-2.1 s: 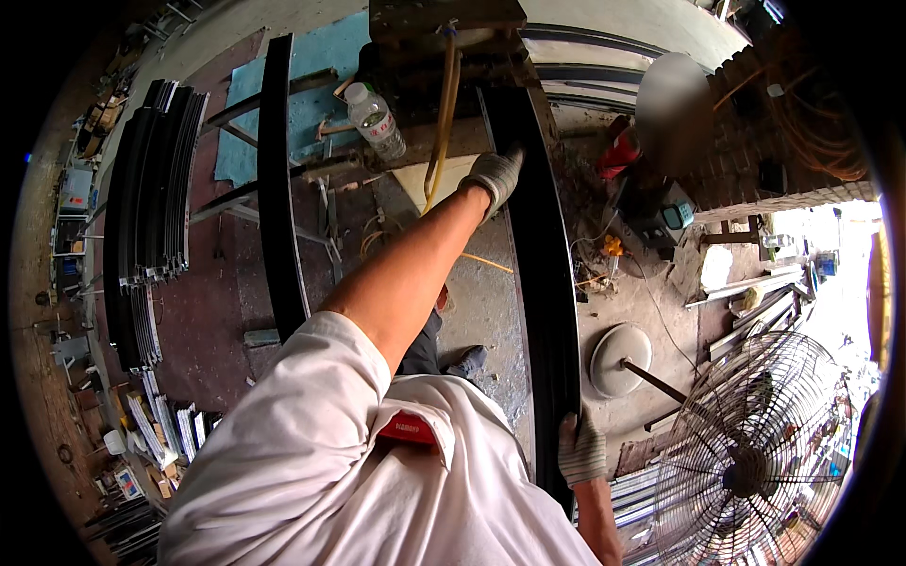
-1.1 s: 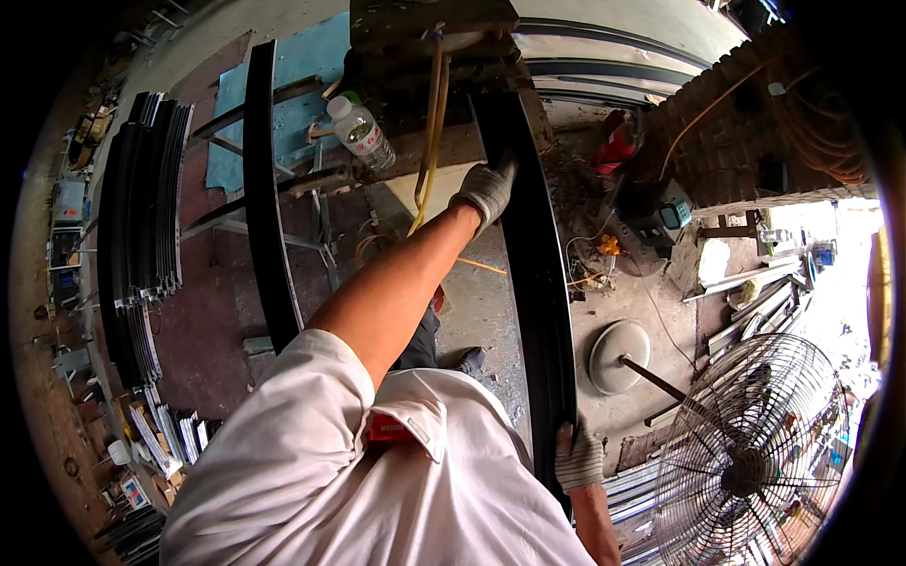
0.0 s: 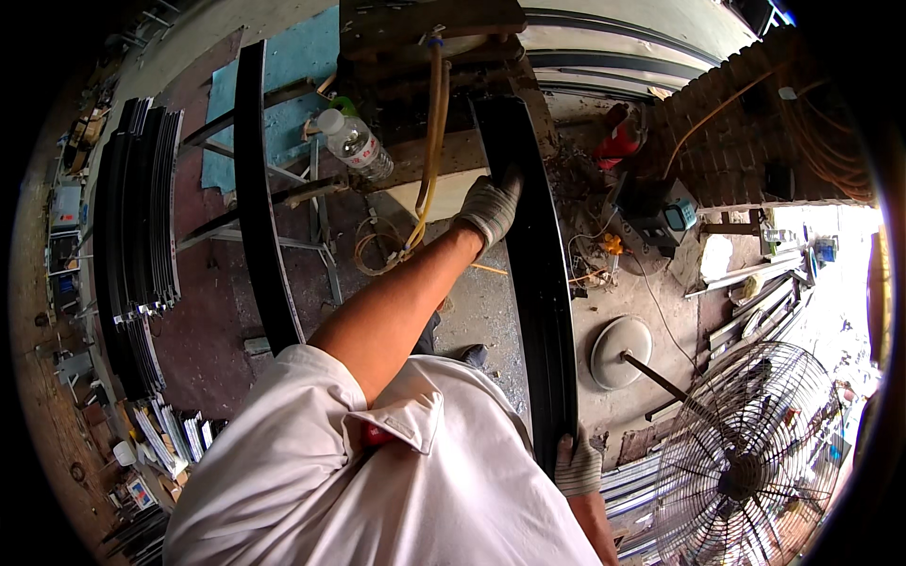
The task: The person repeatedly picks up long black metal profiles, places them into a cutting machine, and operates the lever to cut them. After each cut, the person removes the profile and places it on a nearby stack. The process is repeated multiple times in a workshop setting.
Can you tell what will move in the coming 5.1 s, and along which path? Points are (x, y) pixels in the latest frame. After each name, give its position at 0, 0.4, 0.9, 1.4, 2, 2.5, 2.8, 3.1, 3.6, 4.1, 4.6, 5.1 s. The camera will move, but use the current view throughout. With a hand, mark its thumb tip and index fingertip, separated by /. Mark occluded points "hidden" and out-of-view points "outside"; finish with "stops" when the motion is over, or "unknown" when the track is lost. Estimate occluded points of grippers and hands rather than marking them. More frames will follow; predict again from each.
long black metal profile: (542, 290) (541, 291) (541, 295) (525, 296) (554, 400) (543, 454) (536, 459) (537, 460) (553, 434) (564, 407) (604, 438) (606, 331)
left hand: (522, 168)/(496, 189) (521, 168)/(493, 189) (521, 169)/(493, 186) (514, 187)/(496, 183) (508, 332)/(499, 333) (451, 351)/(444, 362) (453, 356)/(445, 368) (451, 353)/(443, 363) (475, 377)/(468, 365) (543, 408)/(563, 378) (572, 393)/(575, 384) (593, 394)/(586, 368)
right hand: (566, 436)/(576, 415) (565, 436)/(575, 416) (563, 431)/(572, 412) (541, 386)/(543, 387) (558, 427)/(558, 430) (554, 439)/(556, 449) (549, 444)/(551, 455) (549, 445)/(551, 457) (561, 444)/(566, 444) (574, 423)/(582, 405) (577, 405)/(587, 395) (575, 428)/(602, 413)

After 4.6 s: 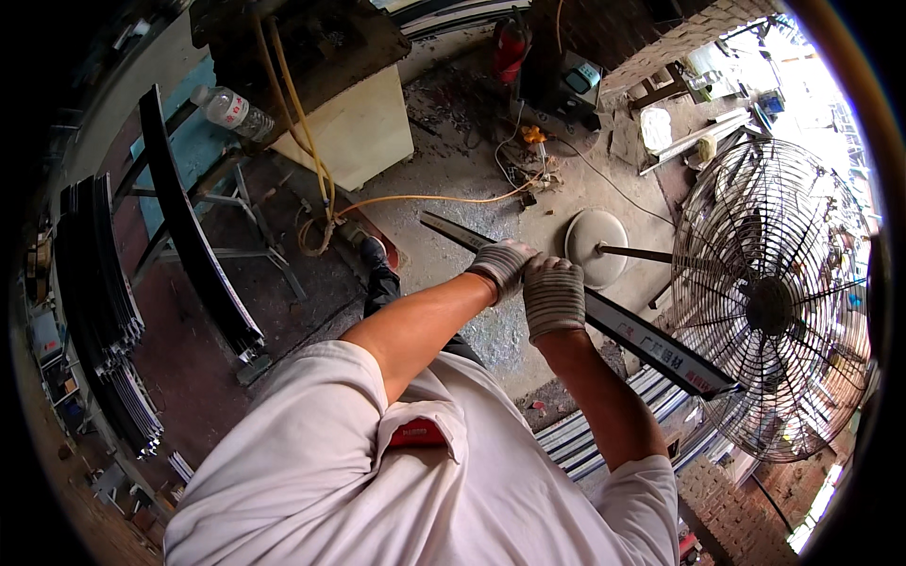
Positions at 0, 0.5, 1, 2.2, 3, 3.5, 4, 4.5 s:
long black metal profile: (589, 304) (527, 181) (456, 215) (417, 208) (407, 189) (404, 178) stops
left hand: (532, 270)/(533, 261) (544, 249)/(529, 231) (488, 256)/(483, 249) (365, 97)/(361, 118) (368, 82)/(353, 111) (365, 88)/(355, 106) (368, 82)/(350, 119) (368, 84)/(353, 117)
right hand: (537, 274)/(543, 260) (541, 295)/(564, 267) (528, 328)/(537, 300) (498, 311)/(491, 303) (495, 298)/(489, 292) (499, 298)/(498, 295) stops

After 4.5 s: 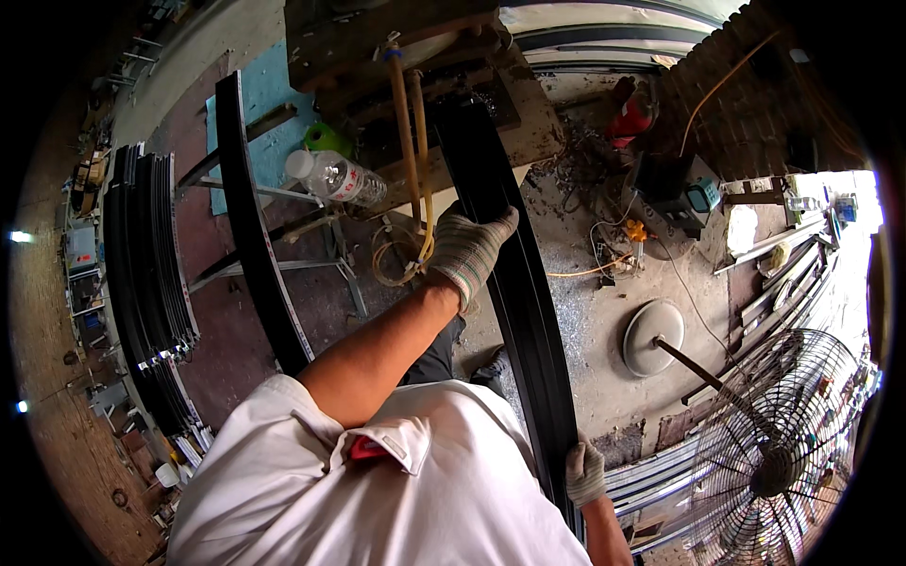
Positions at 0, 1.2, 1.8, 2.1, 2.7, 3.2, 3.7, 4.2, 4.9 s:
long black metal profile: (527, 311) (507, 306) (539, 368) (487, 325) (365, 309) (263, 274) (252, 263) (220, 267) (220, 267)
long black metal profile: (243, 226) (243, 226) (243, 226) (243, 226) (243, 226) (243, 226) (298, 240) (345, 235) (480, 383)
left hand: (523, 209)/(489, 226) (485, 187)/(465, 196) (553, 373)/(537, 348) (531, 421)/(528, 397) (327, 323)/(339, 300) (266, 292)/(267, 279) (254, 309)/(255, 308) (329, 308)/(330, 297) (422, 333)/(431, 324)
right hand: (574, 443)/(568, 429) (551, 390)/(546, 390) (575, 450)/(574, 441) (569, 437)/(580, 415) (518, 429)/(523, 420) (298, 357)/(311, 349) (320, 340)/(337, 330) (408, 325)/(422, 320) (586, 483)/(589, 476)

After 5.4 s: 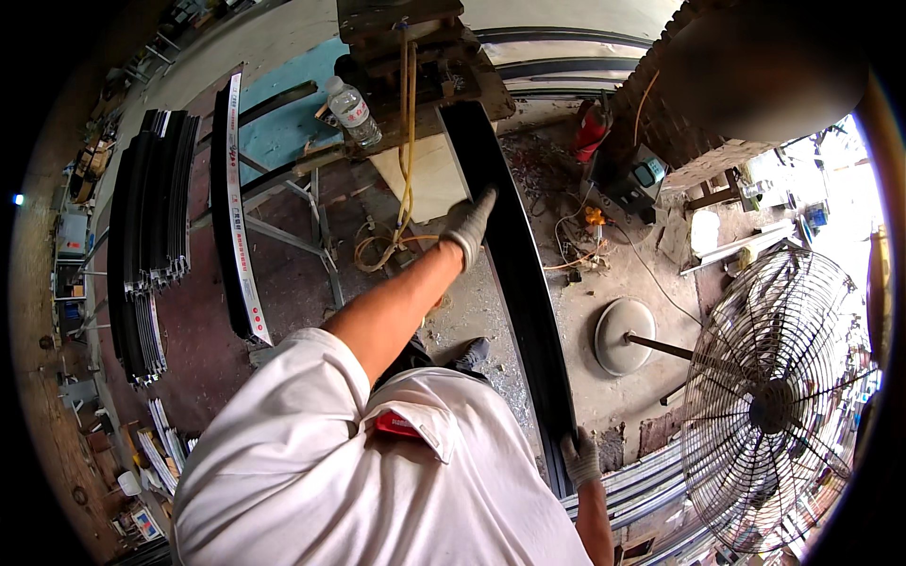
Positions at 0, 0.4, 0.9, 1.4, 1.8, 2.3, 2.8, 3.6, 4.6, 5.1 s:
long black metal profile: (527, 290) (526, 266) (528, 242) (519, 228) (521, 237) (517, 222) (514, 210) (512, 208) (519, 267) (534, 305)
left hand: (493, 187)/(489, 211) (485, 148)/(484, 179) (493, 149)/(487, 171) (488, 136)/(484, 160) (487, 132)/(474, 154) (492, 133)/(479, 156) (490, 149)/(485, 161) (493, 144)/(480, 159) (515, 207)/(511, 206) (541, 335)/(539, 316)
right hand: (564, 435)/(565, 433) (572, 409)/(569, 407) (580, 418)/(583, 420) (577, 417)/(575, 428) (573, 413)/(572, 424) (574, 413)/(579, 424) (574, 415)/(579, 429) (573, 413)/(579, 427) (542, 400)/(544, 399) (552, 439)/(551, 429)

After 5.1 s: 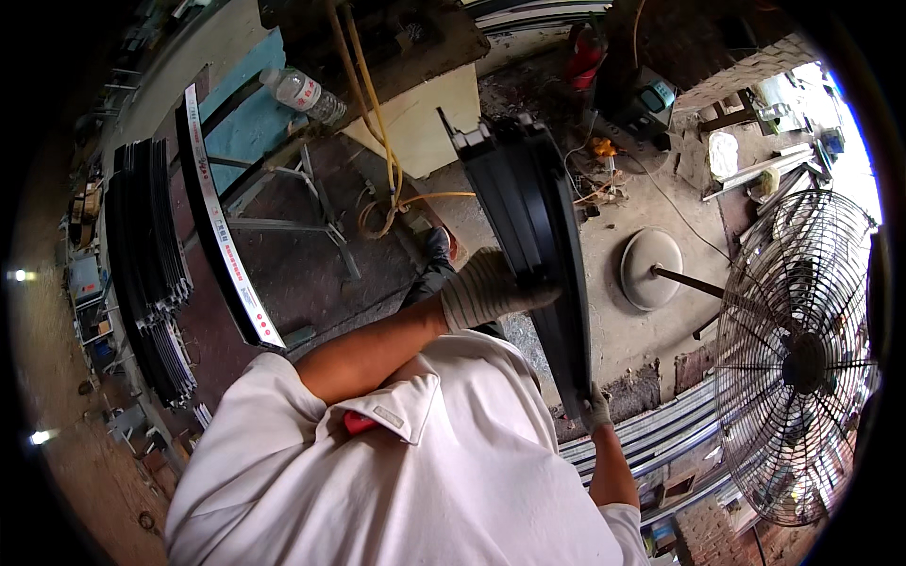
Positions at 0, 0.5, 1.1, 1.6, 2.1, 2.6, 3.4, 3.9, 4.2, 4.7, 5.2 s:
long black metal profile: (545, 262) (567, 273) (561, 262) (584, 368) (583, 393) (578, 388) (586, 383) (605, 347) (612, 316) (642, 312) (609, 174)
left hand: (549, 308)/(547, 284) (581, 343)/(574, 321) (571, 266)/(559, 256) (497, 292)/(490, 294) (455, 287)/(450, 294) (458, 293)/(453, 298) (461, 296)/(455, 298) (515, 310)/(505, 290) (562, 311)/(563, 273) (589, 285)/(590, 267) (576, 236)/(576, 230)
right hand: (581, 394)/(580, 383) (585, 398)/(582, 387) (588, 402)/(587, 392) (591, 380)/(597, 386) (591, 404)/(595, 403) (585, 403)/(589, 402) (598, 398)/(601, 393) (615, 359)/(623, 350) (620, 321)/(628, 304) (597, 288)/(605, 274) (560, 308)/(578, 276)

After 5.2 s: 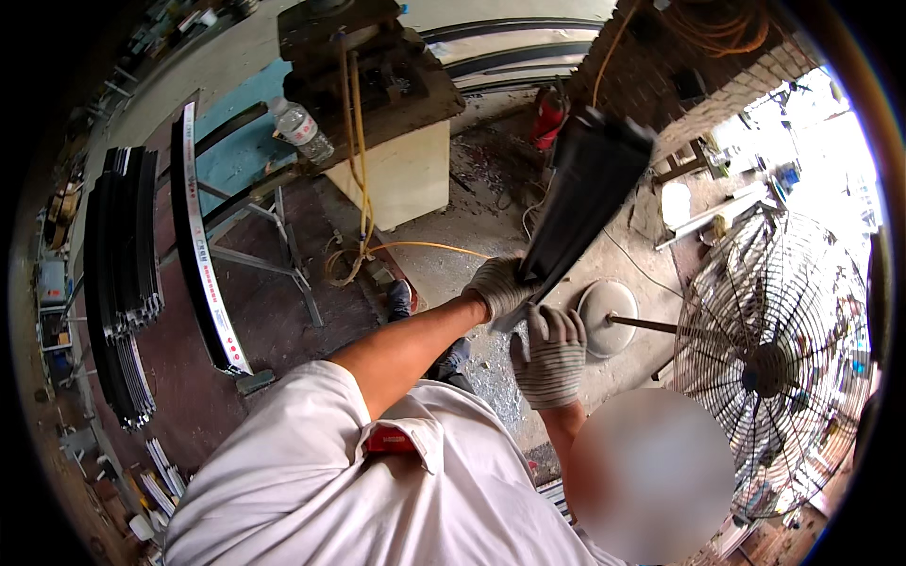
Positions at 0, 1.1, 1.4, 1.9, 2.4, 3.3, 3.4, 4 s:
long black metal profile: (566, 219) (461, 262) (463, 258) (461, 239) (455, 232) (446, 232) (447, 233) (457, 255)
left hand: (536, 275)/(536, 271) (442, 195)/(436, 207) (436, 156)/(427, 173) (433, 135)/(408, 151) (431, 138)/(410, 153) (428, 141)/(413, 153) (428, 141)/(413, 153) (426, 152)/(413, 165)
right hand: (523, 337)/(538, 306) (514, 370)/(509, 366) (524, 374)/(519, 388) (527, 370)/(520, 376) (528, 364)/(524, 384) (525, 370)/(520, 383) (525, 369)/(520, 382) (508, 348)/(506, 360)

